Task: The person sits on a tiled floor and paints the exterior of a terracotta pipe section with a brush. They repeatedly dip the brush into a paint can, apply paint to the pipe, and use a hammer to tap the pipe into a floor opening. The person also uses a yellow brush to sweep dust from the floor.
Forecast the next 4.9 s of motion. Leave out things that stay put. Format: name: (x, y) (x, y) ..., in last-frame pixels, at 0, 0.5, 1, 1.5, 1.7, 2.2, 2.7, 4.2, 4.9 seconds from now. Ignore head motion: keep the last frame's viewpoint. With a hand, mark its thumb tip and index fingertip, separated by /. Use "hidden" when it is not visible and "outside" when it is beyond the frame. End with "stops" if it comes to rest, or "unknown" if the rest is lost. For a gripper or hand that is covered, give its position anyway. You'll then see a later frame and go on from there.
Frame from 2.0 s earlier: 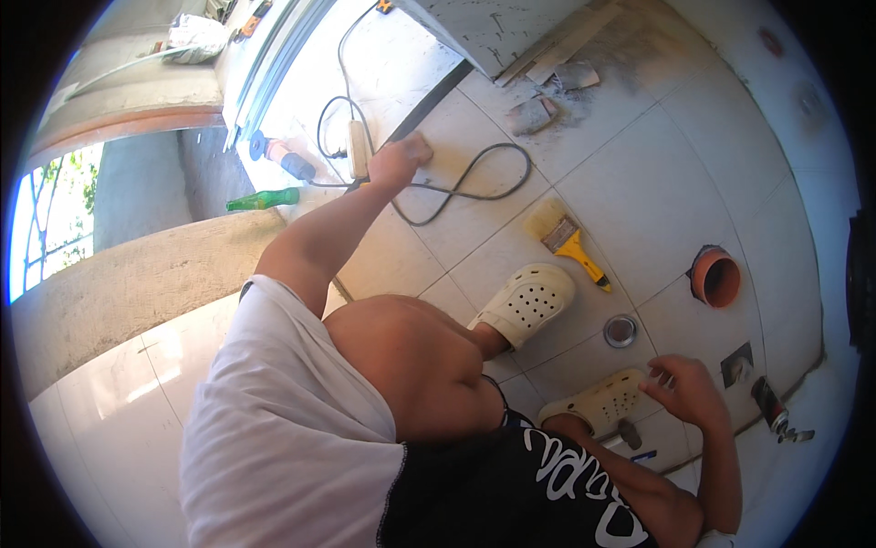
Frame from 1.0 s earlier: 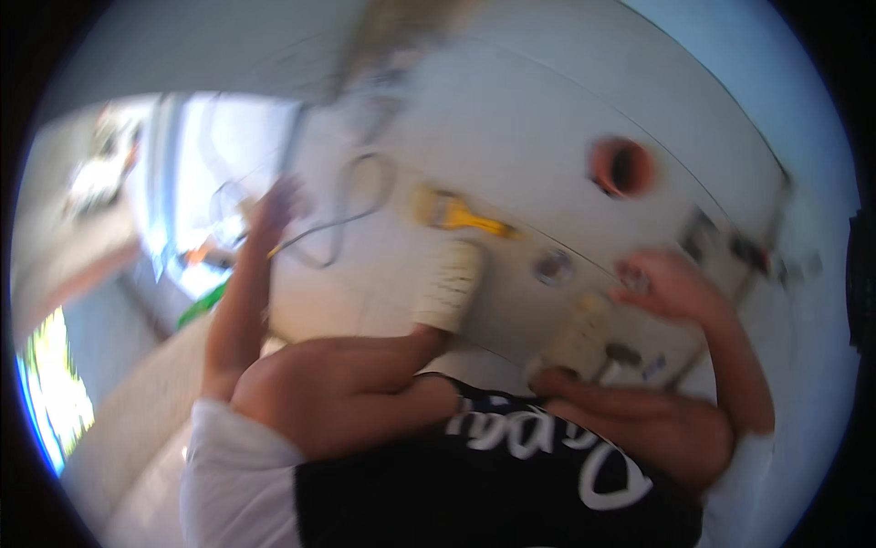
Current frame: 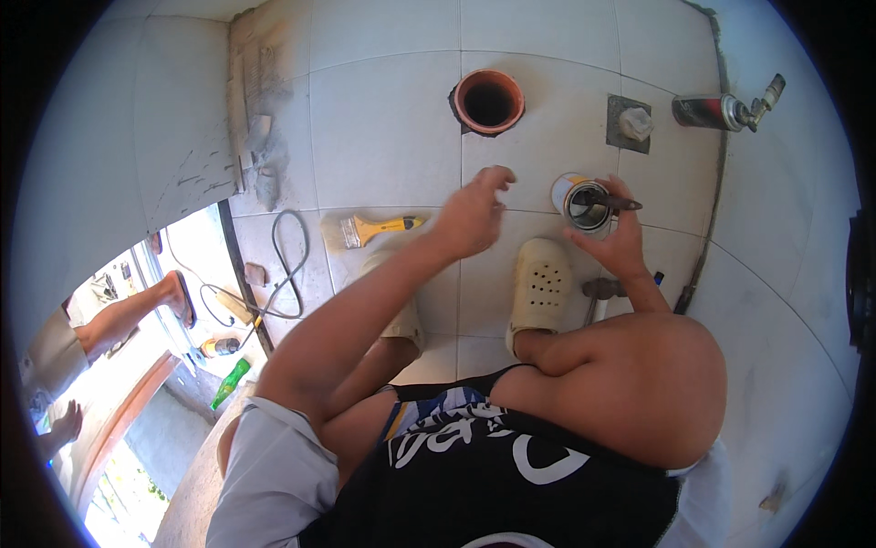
small open paint can with orange and white label: (582, 201) (539, 185) (495, 178) (479, 166) (474, 167) (504, 167) (462, 146) (443, 132) (410, 110)
small dark-handled paintbrush: (610, 201) (562, 175) (529, 185) (525, 179) (518, 182) (515, 185) hidden (402, 129) (409, 83)
left hand: (513, 210)/(504, 189) (537, 221)/(519, 159) (497, 198)/(488, 142) (495, 199)/(460, 145) (490, 196)/(457, 143) (492, 205)/(477, 145) (442, 199)/(419, 125) (428, 159)/(410, 101) (396, 133)/(368, 91)
right hand: (570, 234)/(612, 174) (565, 187)/(569, 156) (518, 196)/(517, 178) (536, 194)/(528, 173) (533, 196)/(523, 180) (531, 187)/(522, 178) (440, 139)/(439, 130) (469, 129)/(478, 120) (429, 79)/(443, 74)

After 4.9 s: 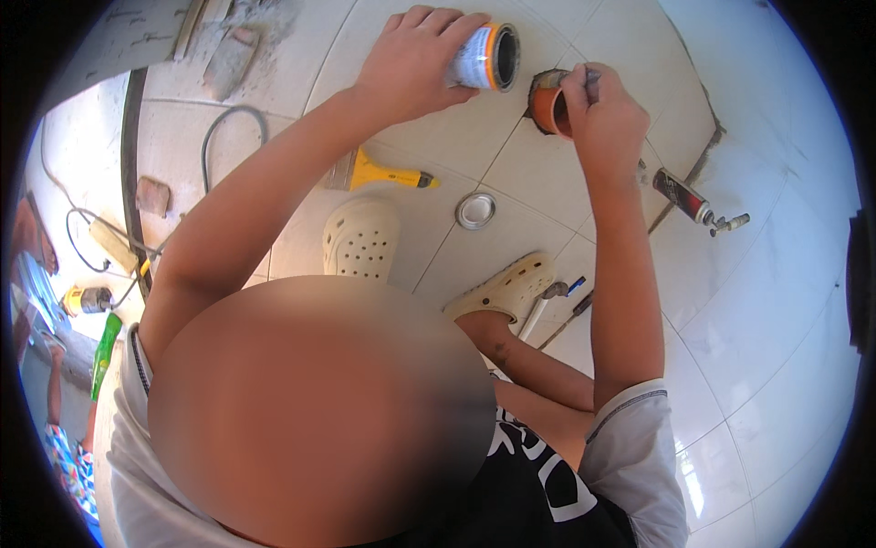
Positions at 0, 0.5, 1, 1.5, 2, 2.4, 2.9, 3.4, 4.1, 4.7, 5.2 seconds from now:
small open paint can with orange and white label: (485, 58) (488, 57) (490, 59) (490, 58) (488, 63) (492, 65) (478, 139) (516, 159) (513, 158) (495, 142) (480, 140)
small dark-handled paintbrush: (589, 81) (571, 79) (560, 128) (546, 136) (551, 147) (556, 154) (647, 224) (568, 201) (587, 191) (598, 176) (584, 162)
left hand: (470, 76)/(487, 18) (467, 80)/(482, 10) (469, 84)/(483, 14) (466, 85)/(481, 12) (469, 87)/(489, 21) (479, 100)/(490, 26) (455, 176)/(486, 102) (487, 178)/(538, 129) (503, 190)/(510, 131) (492, 178)/(486, 114) (480, 177)/(469, 110)
right hand: (570, 70)/(582, 74) (560, 65)/(574, 76) (545, 123)/(556, 117) (543, 161)/(550, 147) (546, 184)/(553, 163) (553, 198)/(554, 175) (660, 257)/(667, 243) (560, 216)/(567, 198) (601, 204)/(594, 191) (616, 194)/(609, 180) (593, 179)/(592, 166)

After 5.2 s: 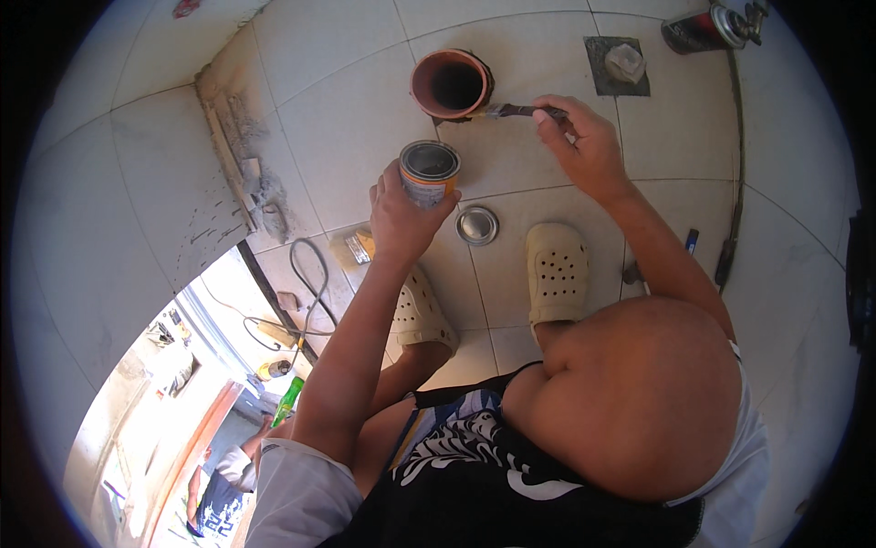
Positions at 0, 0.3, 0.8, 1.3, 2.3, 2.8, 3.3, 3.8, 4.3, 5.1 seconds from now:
small open paint can with orange and white label: (428, 171) (429, 168) (431, 165) (435, 160) (467, 165) (474, 165) (479, 152) (472, 155) (465, 160) (464, 156)
small dark-handled paintbrush: (516, 111) (524, 99) (525, 91) (527, 99) (494, 166) (513, 152) (546, 121) (558, 86) (518, 76) (529, 82)
left hand: (453, 199)/(400, 159) (454, 196)/(401, 158) (455, 194)/(402, 154) (461, 188)/(407, 146) (476, 194)/(447, 137) (492, 193)/(453, 136) (502, 179)/(455, 127) (501, 180)/(452, 144) (496, 187)/(443, 145) (494, 179)/(446, 144)
right hand: (539, 119)/(538, 105) (548, 107)/(547, 90) (538, 109)/(536, 88) (535, 120)/(532, 98) (510, 183)/(501, 166) (521, 166)/(517, 147) (571, 129)/(558, 108) (582, 96)/(580, 76) (528, 89)/(525, 70) (540, 95)/(536, 77)

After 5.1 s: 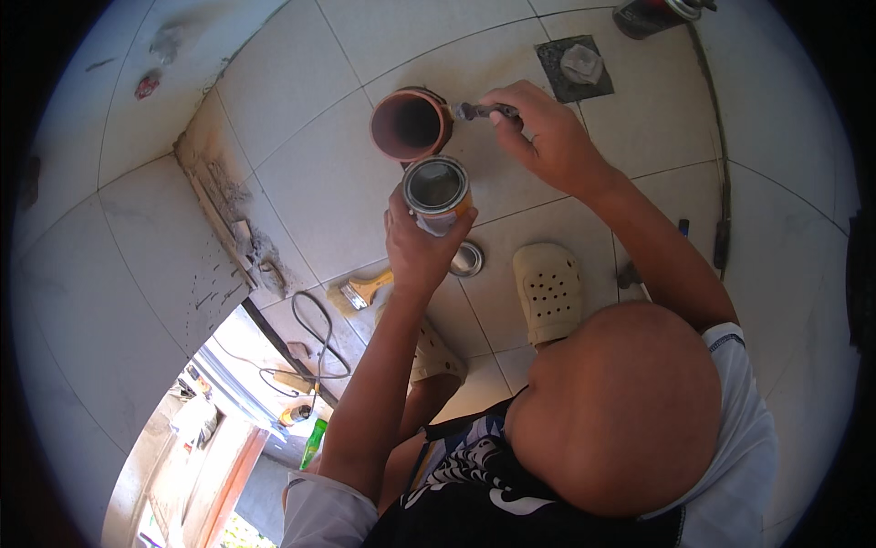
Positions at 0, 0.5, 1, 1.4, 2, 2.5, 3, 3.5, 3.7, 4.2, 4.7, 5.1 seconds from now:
small open paint can with orange and white label: (437, 193) (436, 193) (443, 188) (454, 190) (459, 186) (433, 194) (422, 202) (423, 197) (425, 197) (425, 195) (423, 193) (388, 192)
small dark-handled paintbrush: (482, 111) (475, 105) (509, 105) (468, 188) (492, 168) (494, 126) (475, 107) (474, 84) (470, 83) (453, 69) (447, 70) (440, 50)
left hand: (469, 212)/(417, 185) (468, 211)/(416, 184) (473, 213)/(416, 172) (470, 213)/(427, 164) (488, 211)/(429, 167) (464, 216)/(405, 181) (454, 222)/(396, 192) (455, 219)/(398, 187) (455, 219)/(398, 187) (457, 218)/(399, 185) (457, 214)/(397, 179) (418, 210)/(359, 171)
right hand: (495, 122)/(488, 104) (491, 111)/(482, 92) (542, 103)/(531, 85) (487, 198)/(479, 181) (510, 165)/(497, 149) (527, 113)/(520, 107) (491, 95)/(487, 88) (485, 78)/(483, 64) (481, 74)/(476, 59) (468, 65)/(461, 51) (461, 64)/(451, 50) (468, 40)/(453, 29)

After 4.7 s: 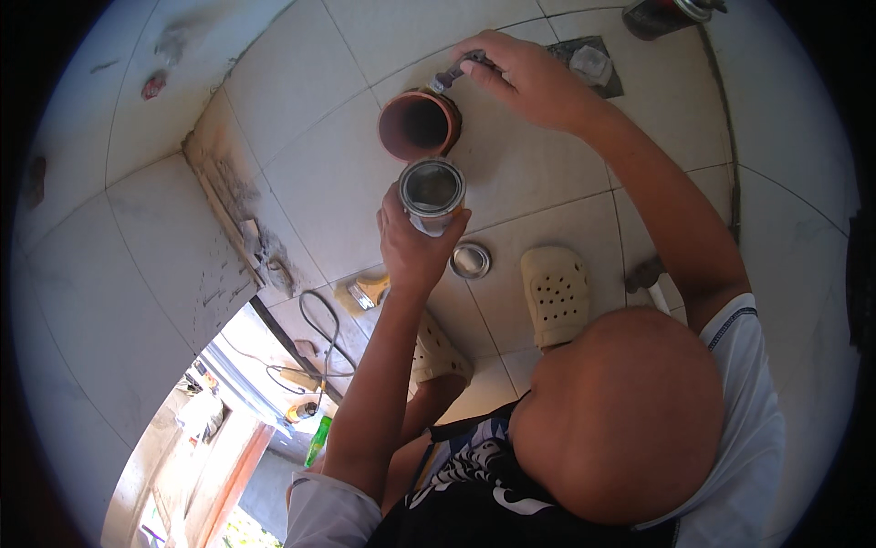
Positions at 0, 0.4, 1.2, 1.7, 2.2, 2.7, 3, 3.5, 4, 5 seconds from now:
small open paint can with orange and white label: (431, 195) (396, 193) (348, 116) (351, 114) (338, 151) (336, 156) (332, 152) (334, 147) (337, 143) (341, 140)
small dark-handled paintbrush: (454, 71) (447, 51) (335, 90) (362, 58) (402, 63) (426, 58) (447, 52) (442, 53) (425, 63) (464, 65)
left hand: (464, 216)/(405, 180) (426, 212)/(367, 172) (368, 139)/(309, 97) (368, 140)/(313, 95) (355, 173)/(301, 137) (355, 178)/(296, 143) (351, 174)/(292, 139) (354, 165)/(296, 129) (355, 162)/(298, 126) (360, 157)/(304, 117)
right hand: (468, 65)/(458, 51) (475, 41)/(459, 30) (349, 92)/(334, 85) (387, 32)/(379, 32) (421, 28)/(422, 35) (439, 23)/(436, 30) (463, 16)/(460, 23) (460, 22)/(461, 27) (443, 35)/(442, 39) (489, 44)/(487, 45)

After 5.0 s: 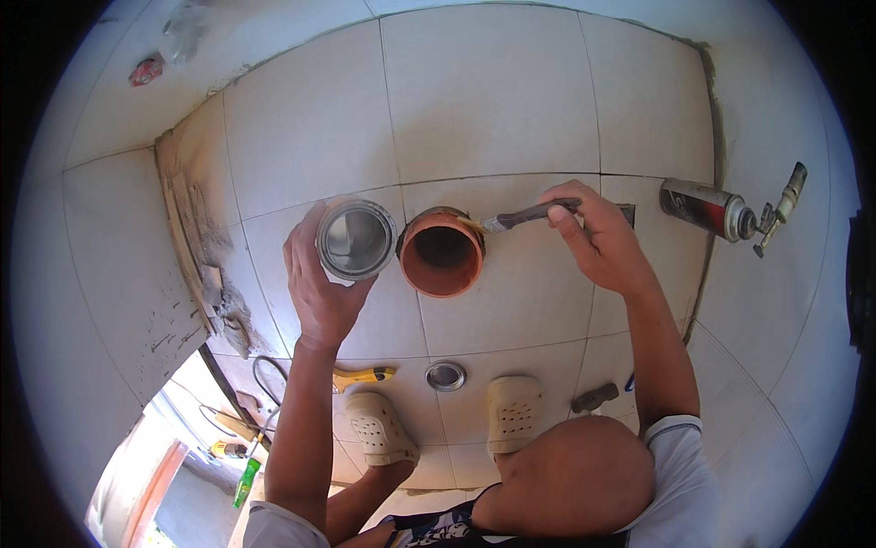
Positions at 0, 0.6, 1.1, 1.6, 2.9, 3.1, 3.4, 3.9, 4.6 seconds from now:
small open paint can with orange and white label: (356, 240) (373, 228) (394, 230) (379, 231) (353, 236) (354, 235) (352, 235) (354, 239) (345, 273)
small dark-handled paintbrush: (520, 216) (481, 206) (438, 232) (480, 210) (523, 218) (529, 225) (535, 226) (537, 238) (566, 245)
left hand: (368, 259)/(324, 203) (379, 254)/(340, 190) (407, 252)/(362, 191) (389, 255)/(344, 198) (369, 258)/(323, 209) (372, 256)/(321, 206) (373, 255)/(320, 204) (370, 260)/(321, 210) (371, 289)/(309, 248)
right hand: (556, 210)/(548, 203) (541, 219)/(526, 190) (453, 254)/(438, 229) (542, 195)/(518, 184) (558, 215)/(548, 205) (564, 221)/(555, 212) (567, 224)/(558, 217) (563, 238)/(558, 226) (591, 259)/(583, 240)

